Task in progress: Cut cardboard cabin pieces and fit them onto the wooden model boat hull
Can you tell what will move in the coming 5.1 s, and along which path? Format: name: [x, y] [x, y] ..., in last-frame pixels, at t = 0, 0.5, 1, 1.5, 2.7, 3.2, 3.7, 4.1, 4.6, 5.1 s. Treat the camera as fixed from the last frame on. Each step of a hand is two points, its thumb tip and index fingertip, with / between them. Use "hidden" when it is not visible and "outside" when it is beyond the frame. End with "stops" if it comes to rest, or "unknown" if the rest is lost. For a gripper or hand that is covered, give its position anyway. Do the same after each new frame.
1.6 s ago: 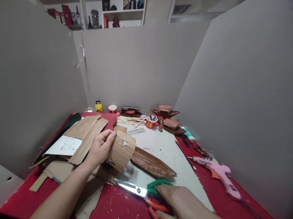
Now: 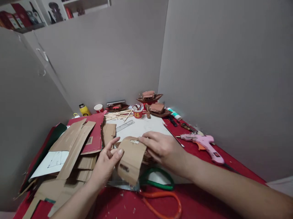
curved cardboard cabin piece with windows: [130, 159] [137, 148] [136, 149] [136, 150] [137, 152] [138, 154] [137, 149] stops
brown wooden model boat hull: [147, 158] [147, 158] [148, 157] [146, 159] [136, 147] [148, 160] [147, 155] stops
left hand: [124, 150]/[122, 140] [133, 141]/[127, 139] [129, 153]/[129, 136] [128, 156]/[128, 143] [119, 160]/[122, 147] [129, 161]/[129, 146] [128, 156]/[130, 143] [128, 157]/[130, 143] [129, 158]/[128, 143] [135, 153]/[132, 152]
right hand: [144, 145]/[137, 142] [152, 144]/[143, 143] [150, 147]/[143, 148] [147, 147]/[141, 147] [148, 145]/[145, 148] [150, 151]/[146, 151] [147, 148]/[139, 141] [146, 146]/[143, 145] stops

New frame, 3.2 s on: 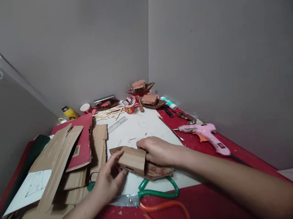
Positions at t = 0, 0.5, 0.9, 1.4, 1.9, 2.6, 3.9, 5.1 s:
curved cardboard cabin piece with windows: [133, 160] [132, 154] [132, 154] [134, 156] [134, 155] [134, 156] [130, 163] [127, 153]
brown wooden model boat hull: [145, 167] [143, 160] [142, 160] [144, 161] [144, 162] [144, 162] [126, 150] [139, 163]
left hand: [124, 170]/[122, 153] [122, 164]/[122, 148] [122, 165]/[122, 148] [124, 166]/[121, 148] [128, 161]/[126, 160] [126, 162]/[124, 155] [109, 171]/[118, 168] [111, 165]/[111, 150]
right hand: [146, 154]/[142, 155] [143, 151]/[133, 144] [141, 149]/[138, 149] [142, 151]/[140, 150] [143, 150]/[140, 150] [142, 148]/[140, 150] [141, 150]/[140, 156] [139, 155]/[137, 152]

